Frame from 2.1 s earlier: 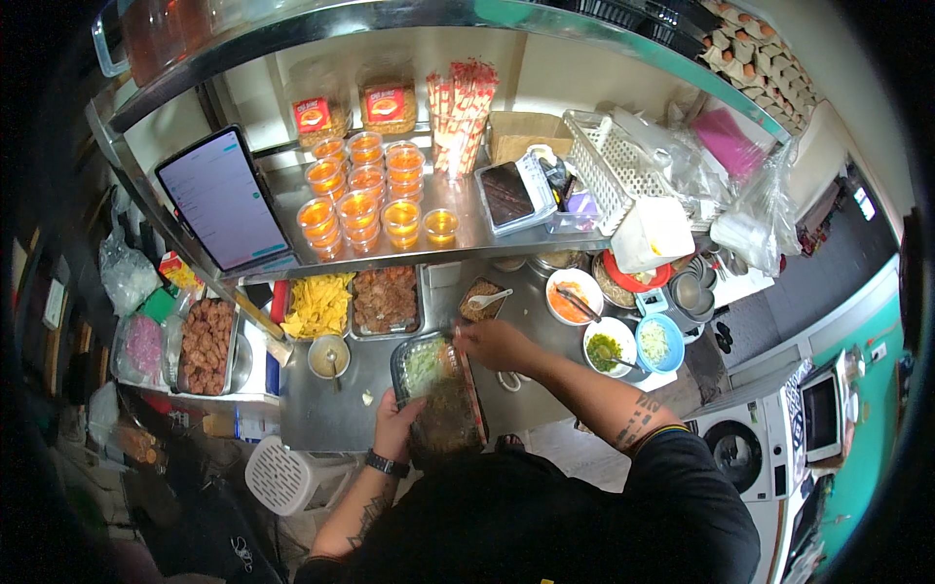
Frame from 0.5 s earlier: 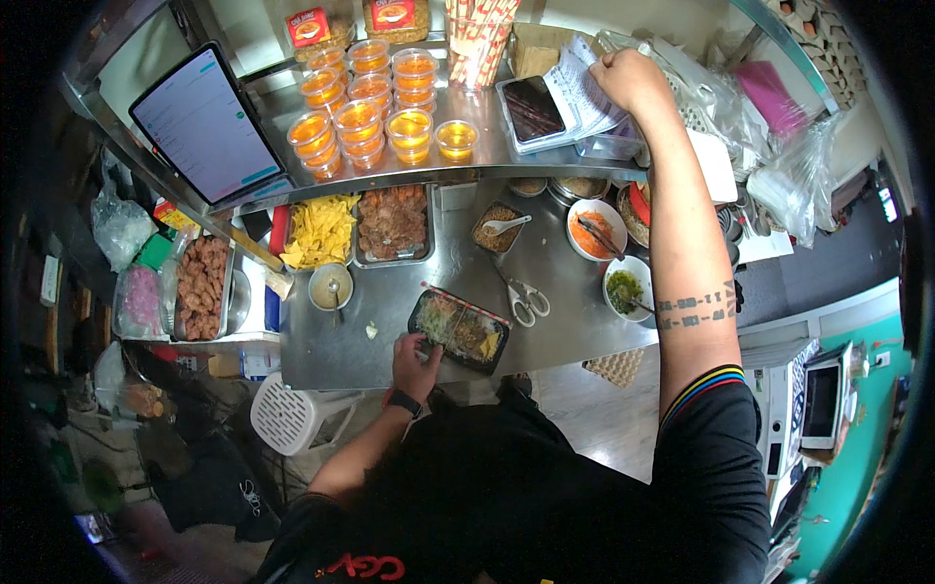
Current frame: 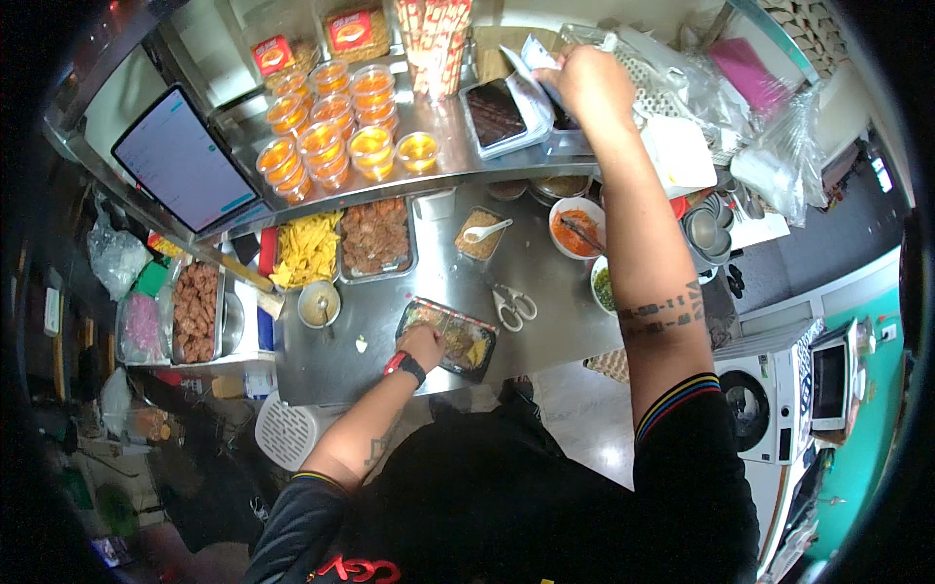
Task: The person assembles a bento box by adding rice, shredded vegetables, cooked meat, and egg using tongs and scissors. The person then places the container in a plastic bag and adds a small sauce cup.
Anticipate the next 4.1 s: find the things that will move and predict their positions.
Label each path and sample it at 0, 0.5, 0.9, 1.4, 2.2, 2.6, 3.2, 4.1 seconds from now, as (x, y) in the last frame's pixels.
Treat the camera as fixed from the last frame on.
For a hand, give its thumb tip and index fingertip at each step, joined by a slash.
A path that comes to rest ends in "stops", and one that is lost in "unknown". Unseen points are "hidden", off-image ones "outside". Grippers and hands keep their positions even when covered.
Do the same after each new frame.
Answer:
white printed paper slip: (544, 66) (616, 47) (470, 336) (459, 337) (454, 335) stops
left hand: (439, 336)/(433, 337) (441, 325)/(435, 330) (438, 331)/(436, 333) (439, 336)/(435, 334) (441, 333)/(437, 333) (440, 333)/(434, 332) (437, 329)/(435, 329) (438, 325)/(422, 316)
right hand: (542, 71)/(562, 68) (624, 49)/(633, 47) (480, 328)/(477, 302) (470, 354)/(456, 341) (464, 351)/(458, 337) (456, 356)/(444, 345) (461, 341)/(452, 327) (635, 86)/(635, 85)

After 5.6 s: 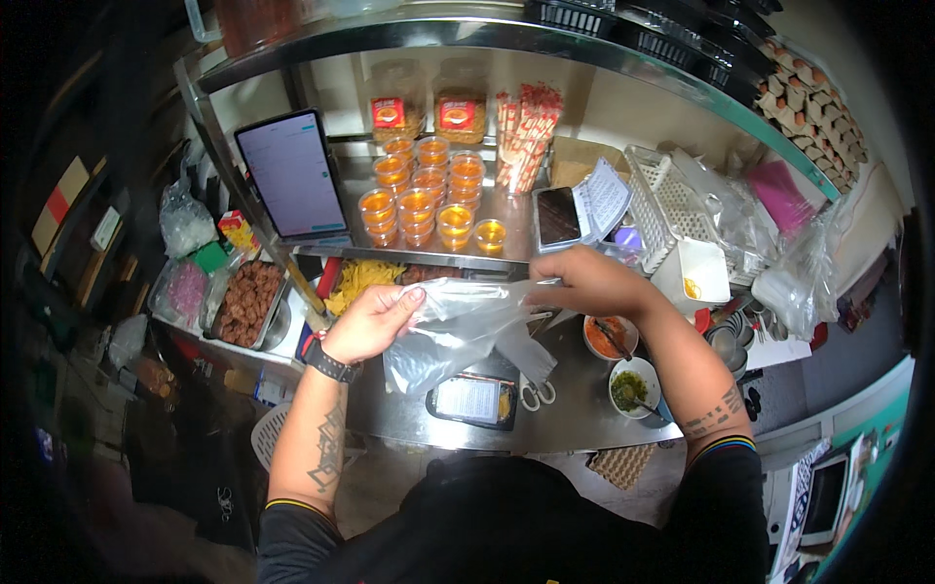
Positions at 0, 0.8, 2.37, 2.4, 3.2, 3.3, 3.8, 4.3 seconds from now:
black bento box with clear lid: (472, 400) (472, 400) (472, 400) (472, 400) (525, 396) (492, 415) (452, 340) (449, 377)
white printed paper slip: (467, 399) (467, 399) (467, 399) (467, 399) (523, 393) (486, 414) (456, 333) (452, 370)
clear plastic bag: (456, 330) (428, 363) (423, 387) (420, 388) (432, 391) (433, 374) (460, 369) (459, 396)
left hand: (419, 293)/(407, 324) (428, 400)/(437, 393) (372, 413)/(369, 381) (369, 412)/(363, 379) (410, 411)/(404, 362) (421, 414)/(427, 364) (444, 451)/(437, 428) (456, 420)/(468, 418)
right hand: (531, 295)/(539, 291) (461, 366)/(470, 366) (483, 373)/(488, 359) (477, 385)/(486, 367) (529, 384)/(508, 377) (500, 393)/(483, 391) (464, 342)/(448, 348) (452, 386)/(438, 387)

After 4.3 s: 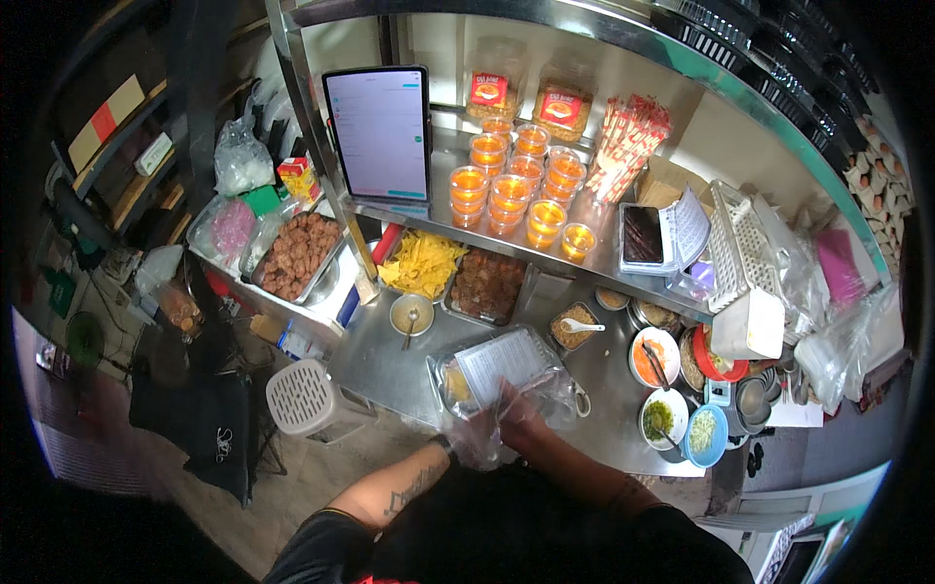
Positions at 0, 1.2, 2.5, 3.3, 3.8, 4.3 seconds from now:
small cup of orange sauce: (567, 159) (575, 159) (478, 378) (482, 386) (492, 392) (483, 393)
left hand: (488, 413)/(499, 414) (468, 375)/(477, 377) (448, 369)/(457, 354) (453, 403)/(448, 377) (440, 408)/(434, 391) (443, 459)/(427, 437)
right hand: (499, 381)/(483, 378) (560, 174)/(580, 165) (547, 374)/(555, 364) (482, 402)/(486, 383) (488, 405)/(490, 391) (485, 404)/(487, 391)

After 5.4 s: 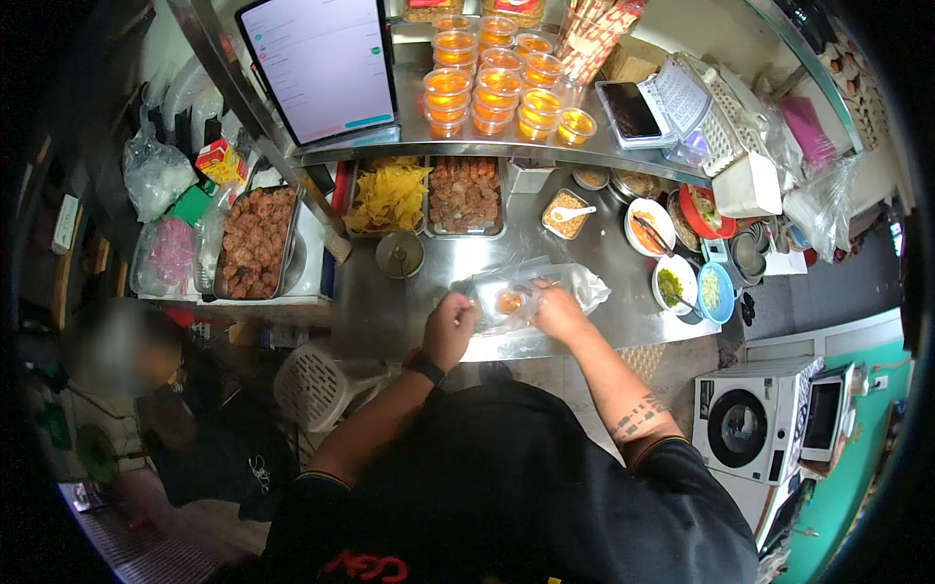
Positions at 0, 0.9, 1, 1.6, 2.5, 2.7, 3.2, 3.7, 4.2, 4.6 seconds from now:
small cup of orange sauce: (510, 302) (486, 418) (456, 476) outside outside outside outside outside outside outside
left hand: (471, 307)/(465, 306) (448, 478)/(457, 456) (433, 502)/(443, 475) outside outside outside outside outside outside outside
right hand: (526, 315)/(526, 288) (501, 379)/(464, 366) (475, 431)/(433, 426) outside outside outside unknown

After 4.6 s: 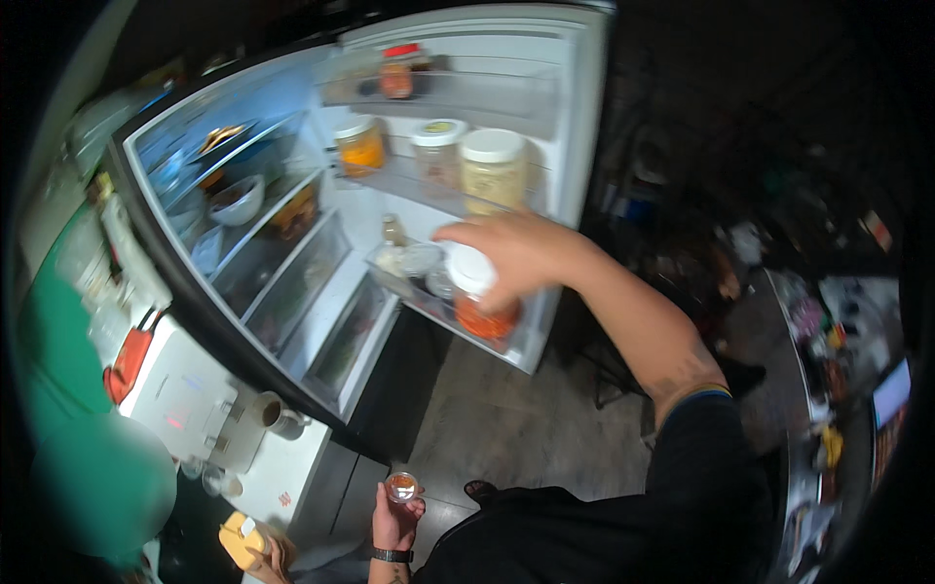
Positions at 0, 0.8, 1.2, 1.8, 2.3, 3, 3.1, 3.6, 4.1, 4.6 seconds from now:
small cup of orange sauce: (402, 488) (670, 557) (785, 528) (803, 451) (819, 436) stops
clear jar of red chili: (482, 302) (725, 562) outside (817, 497) (832, 460) (832, 460) (829, 460) (811, 466) (818, 453) (797, 448)
white jar lid: (469, 269) (730, 559) outside (818, 503) (833, 461) (833, 461) (830, 461) (822, 462) (850, 444) (813, 474)
left hand: (374, 483)/(406, 482) (602, 524)/(608, 522) (741, 517)/(738, 512) (778, 453)/(776, 451) (781, 450)/(775, 447) (768, 461)/(762, 460) (773, 466)/(768, 462) (793, 491)/(805, 463) (810, 458)/(814, 466) (786, 464)/(795, 446)
right hand: (485, 305)/(441, 238) (694, 572)/(717, 536) outside (796, 518)/(813, 502) (831, 456)/(839, 452) (850, 440)/(856, 439) (821, 462)/(825, 464) (810, 464)/(821, 463) (842, 451)/(842, 444) (803, 472)/(813, 474)

